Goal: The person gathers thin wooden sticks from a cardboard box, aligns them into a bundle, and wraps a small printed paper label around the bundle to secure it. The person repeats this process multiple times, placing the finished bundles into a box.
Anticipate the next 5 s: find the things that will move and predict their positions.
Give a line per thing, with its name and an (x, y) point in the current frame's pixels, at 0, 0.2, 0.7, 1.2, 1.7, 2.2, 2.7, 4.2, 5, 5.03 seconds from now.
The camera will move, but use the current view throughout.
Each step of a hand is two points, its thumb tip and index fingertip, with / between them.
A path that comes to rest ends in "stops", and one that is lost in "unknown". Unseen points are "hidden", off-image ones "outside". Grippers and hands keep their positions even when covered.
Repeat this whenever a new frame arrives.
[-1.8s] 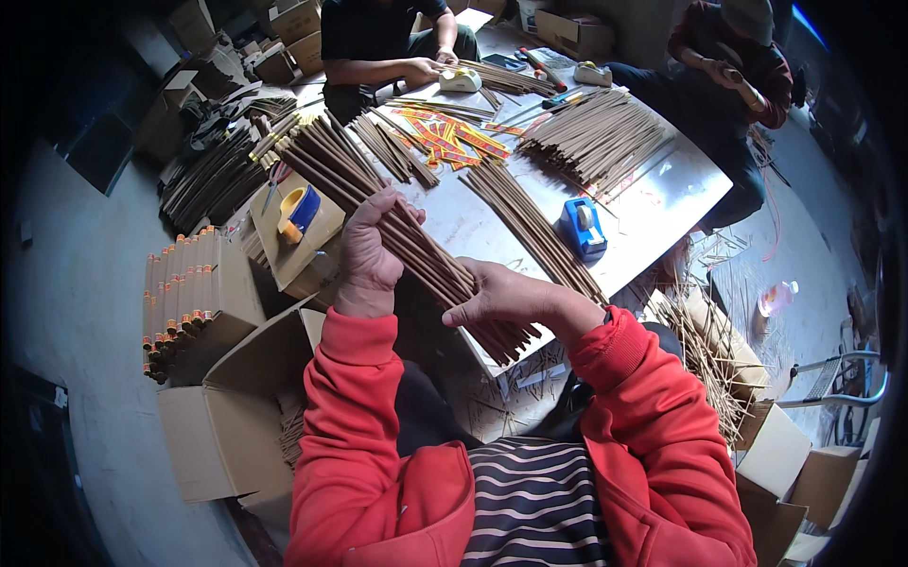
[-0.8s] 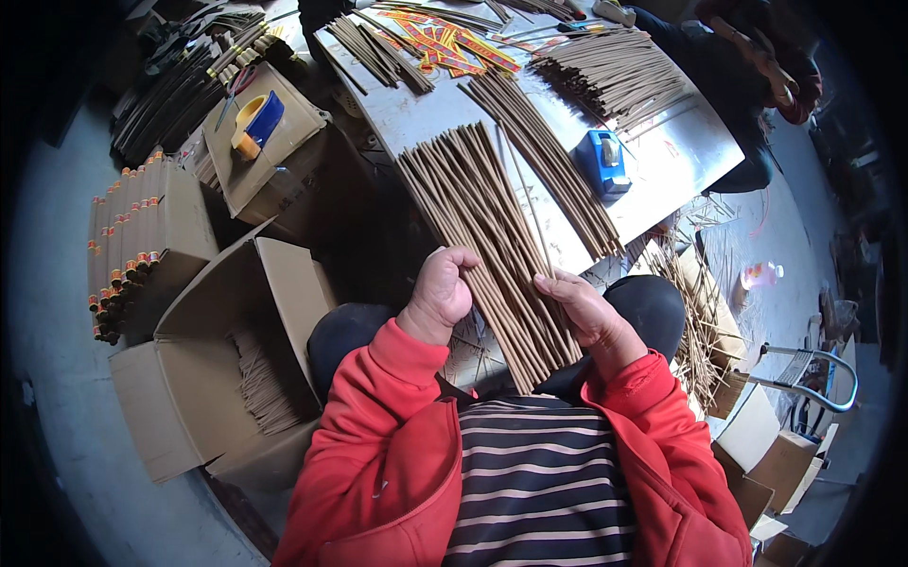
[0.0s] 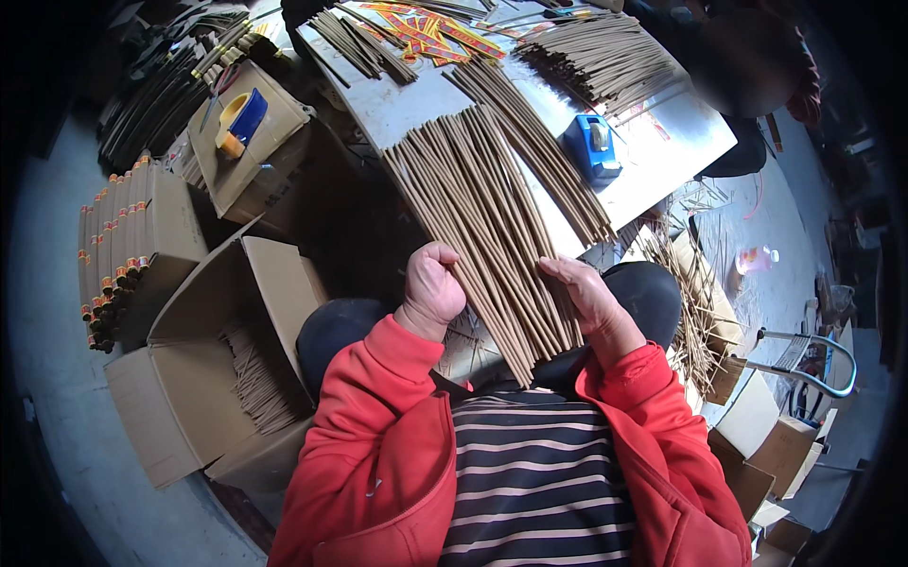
bundle of thin brown sticks: (490, 244) (493, 246) (490, 248) (490, 249) (474, 247) (470, 250) (467, 247) (384, 94) (397, 120) (404, 145)
small bunch of thin brown sticks: hidden hidden hidden hidden (511, 208) (523, 216) (532, 155) hidden hidden hidden
left hand: (453, 247)/(476, 228) (478, 231)/(491, 217) (469, 237)/(479, 220) (488, 240)/(502, 227) (480, 241)/(487, 227) (471, 236)/(494, 231) (471, 233)/(490, 232) (465, 100)/(427, 15) (424, 77)/(413, 35) (409, 83)/(403, 43)
right hand: (542, 260)/(521, 261) (522, 278)/(512, 265) (533, 259)/(514, 261) (515, 284)/(503, 271) (517, 258)/(508, 263) (525, 251)/(520, 257) (551, 206)/(555, 169) (453, 250)/(446, 187) (446, 236)/(449, 212) (450, 259)/(451, 236)

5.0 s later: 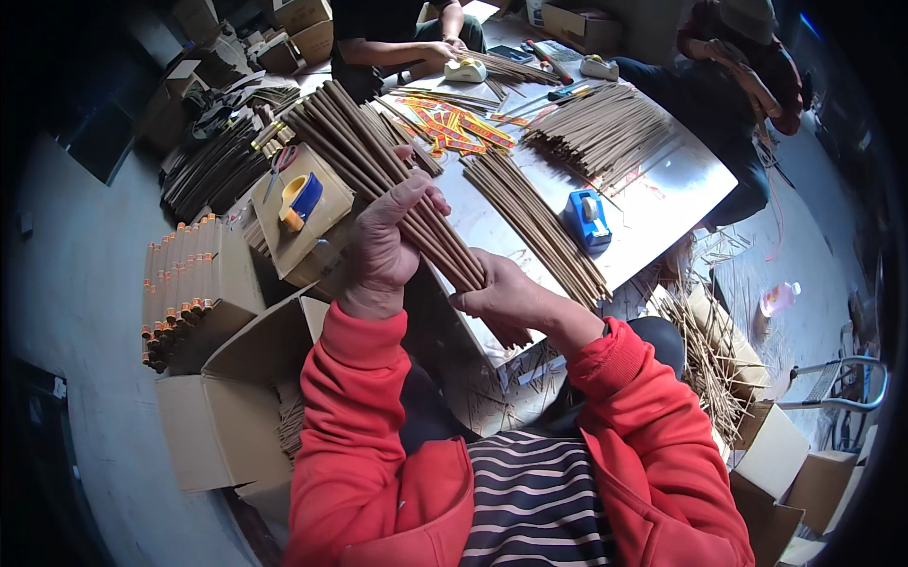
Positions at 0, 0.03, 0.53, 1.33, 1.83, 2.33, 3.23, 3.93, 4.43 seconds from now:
bundle of thin brown sticks: (411, 215) (417, 233) (435, 303) (437, 295) (443, 307) stops
left hand: (421, 188)/(416, 154) (413, 192)/(411, 159) (410, 248)/(409, 240) (417, 241)/(416, 245) (413, 243)/(413, 248) (416, 244)/(415, 252) (417, 244)/(415, 255) (434, 255)/(432, 263) (430, 255)/(430, 261)
right hand: (454, 301)/(457, 283) (455, 317)/(458, 300) (466, 363)/(466, 350) (470, 353)/(474, 340) (471, 366)/(465, 359) (472, 367)/(474, 354) (470, 369)/(472, 359) (468, 359)/(469, 349) (466, 366)/(465, 358)

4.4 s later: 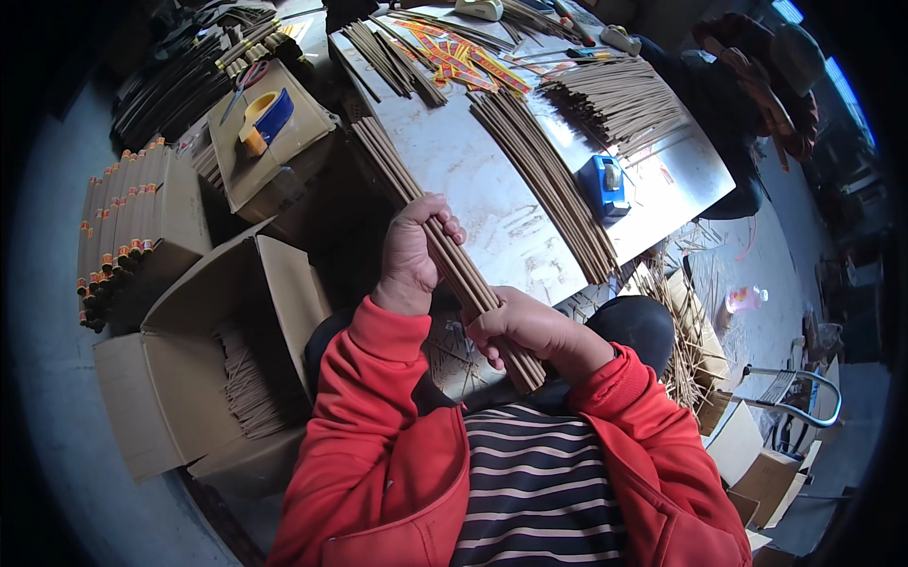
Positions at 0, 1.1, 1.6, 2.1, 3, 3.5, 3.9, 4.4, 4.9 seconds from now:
left hand: (440, 196)/(439, 203) (442, 199)/(434, 204) (428, 195)/(424, 196) (422, 193)/(417, 188) (420, 192)/(421, 187) (430, 196)/(422, 190) (434, 195)/(427, 190) (426, 193)/(418, 192) (424, 196)/(415, 189)
right hand: (474, 335)/(470, 325) (469, 334)/(470, 317) (467, 338)/(471, 324) (466, 342)/(464, 326) (463, 350)/(465, 337) (469, 332)/(476, 314) (465, 336)/(469, 319) (464, 340)/(471, 321) (466, 344)/(469, 325)

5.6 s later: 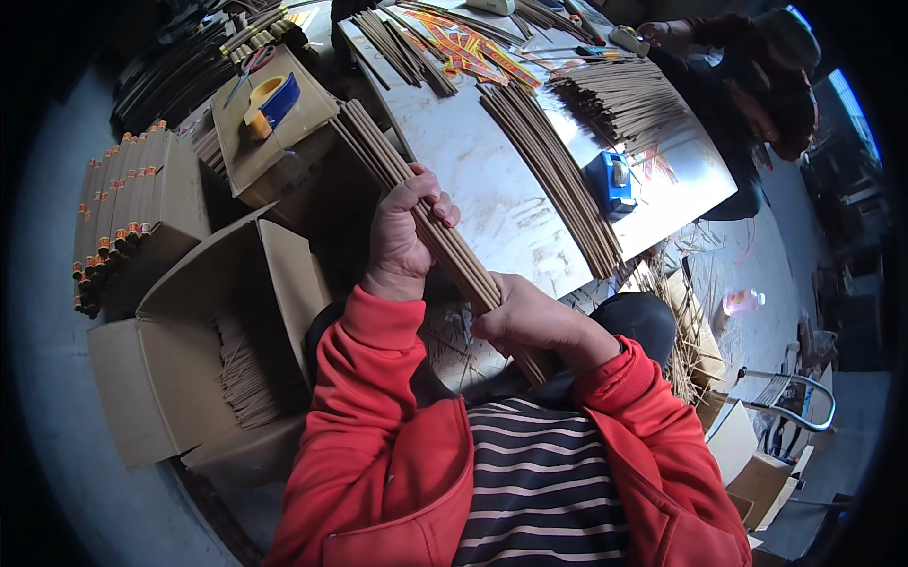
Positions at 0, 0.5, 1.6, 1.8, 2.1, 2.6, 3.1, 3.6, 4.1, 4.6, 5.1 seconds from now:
bundle of thin brown sticks: (444, 242) (444, 240) (444, 236) (441, 236) (428, 240) (426, 234) (440, 244) (437, 242) (434, 242) (432, 249) (449, 250)
single thin brown stick: hidden hidden (457, 236) (461, 239) (516, 205) (538, 182) (529, 193) stops
left hand: (425, 176)/(420, 170) (447, 194)/(434, 198) (440, 183)/(442, 203) (422, 178)/(429, 198) (403, 175)/(403, 193) (420, 181)/(416, 188) (426, 181)/(420, 186) (426, 181)/(414, 189) (421, 180)/(411, 178) (412, 191)/(401, 178) (443, 184)/(432, 171)
right hand: (477, 328)/(479, 310) (469, 308)/(482, 286) (486, 267)/(495, 265) (490, 269)/(497, 263) (544, 252)/(549, 252) (556, 209)/(566, 201) (462, 316)/(465, 307) (466, 313)/(474, 299) (467, 301)/(481, 286) (474, 312)/(484, 297) (484, 331)/(490, 309)

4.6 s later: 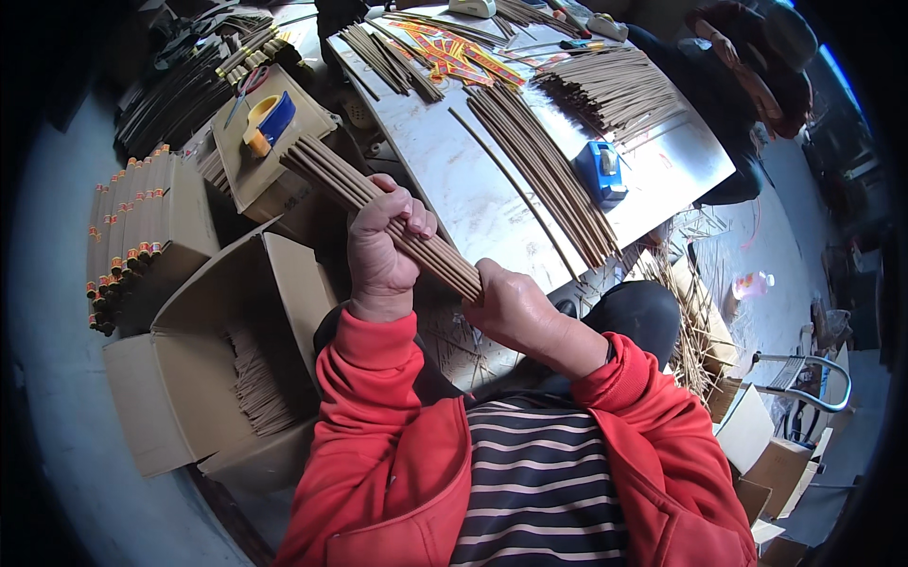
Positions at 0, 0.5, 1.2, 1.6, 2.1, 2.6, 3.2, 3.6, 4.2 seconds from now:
bundle of thin brown sticks: (423, 248) (435, 247) (461, 137) (460, 130) (467, 138) (459, 145) (450, 188) (452, 200) (448, 218)
left hand: (398, 194)/(387, 183) (422, 184)/(411, 174) (547, 165)/(529, 140) (537, 152)/(519, 130) (577, 34)/(534, 6) (566, 150)/(548, 144) (463, 118)/(445, 118) (467, 138)/(449, 129) (472, 175)/(454, 159)
right hand: (470, 307)/(479, 292) (479, 324)/(484, 303) (468, 233)/(467, 213) (467, 229)/(465, 210) (475, 231)/(477, 218) (469, 244)/(470, 229) (472, 298)/(478, 287) (479, 298)/(485, 279) (484, 314)/(484, 291)

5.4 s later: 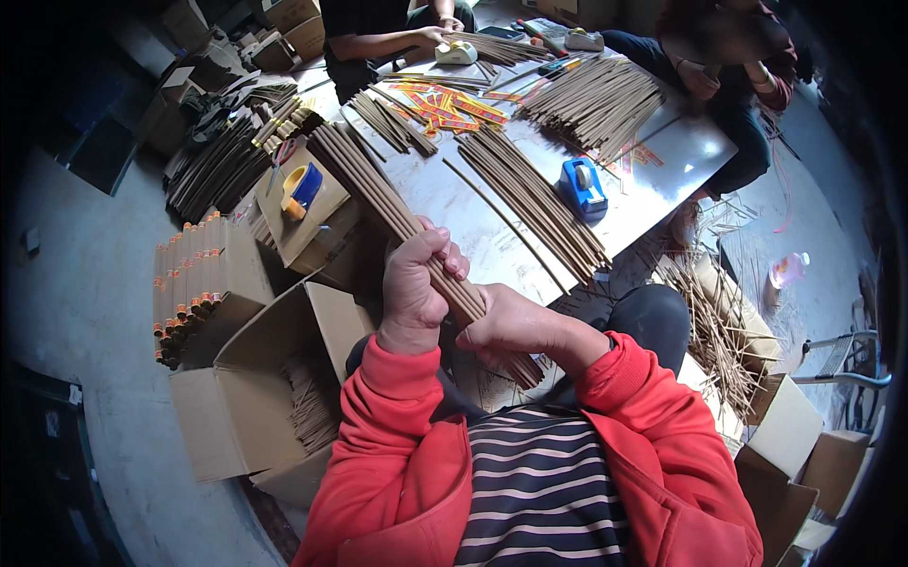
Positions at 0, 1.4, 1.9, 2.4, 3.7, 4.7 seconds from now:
bundle of thin brown sticks: (430, 262) (418, 207) (412, 210) (415, 188) (469, 203) (500, 289)
red and yellow printed paper label: hidden hidden hidden (597, 157) (528, 254) (492, 319)
left hand: (441, 234)/(428, 233) (469, 220)/(459, 216) (468, 224)/(455, 220) (466, 228)/(455, 230) (506, 266)/(500, 235) (501, 355)/(500, 322)
right hand: (463, 342)/(465, 328) (456, 299)/(462, 293) (462, 323)/(462, 307) (607, 165)/(610, 168) (568, 295)/(564, 265) (502, 322)/(510, 327)

